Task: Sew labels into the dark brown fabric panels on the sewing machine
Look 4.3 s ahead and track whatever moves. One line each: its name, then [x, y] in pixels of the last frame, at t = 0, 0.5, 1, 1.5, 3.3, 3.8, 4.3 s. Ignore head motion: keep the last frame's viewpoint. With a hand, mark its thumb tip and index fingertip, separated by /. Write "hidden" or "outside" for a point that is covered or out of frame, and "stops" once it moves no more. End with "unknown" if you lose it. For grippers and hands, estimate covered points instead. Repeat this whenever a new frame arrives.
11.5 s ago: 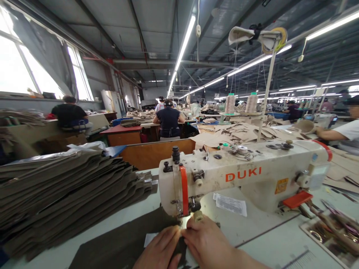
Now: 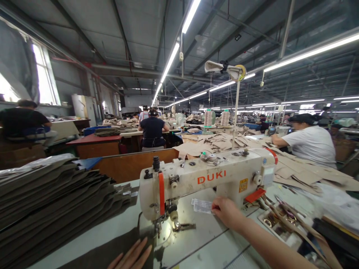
dark brown fabric panel: hidden hidden outside outside hidden [91, 268] outside
white printed label: [204, 206] [207, 205] [184, 224] [142, 257] hidden [149, 261] [146, 265]
right hand: [215, 210]/[213, 214] [216, 204]/[214, 209] [198, 238]/[196, 243] [170, 261]/[164, 267] unknown

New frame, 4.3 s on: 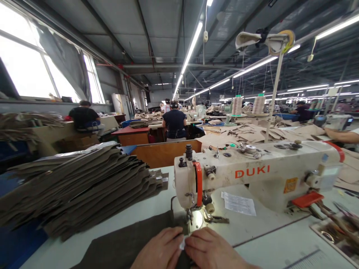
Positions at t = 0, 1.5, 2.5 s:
dark brown fabric panel: [134, 241] [145, 230] [146, 228]
white printed label: [181, 244] [162, 231] [163, 224]
left hand: [174, 249]/[186, 239] [182, 239]/[193, 227] [181, 233]/[191, 221]
right hand: outside/[184, 254] [195, 243]/[191, 240] [197, 242]/[193, 241]

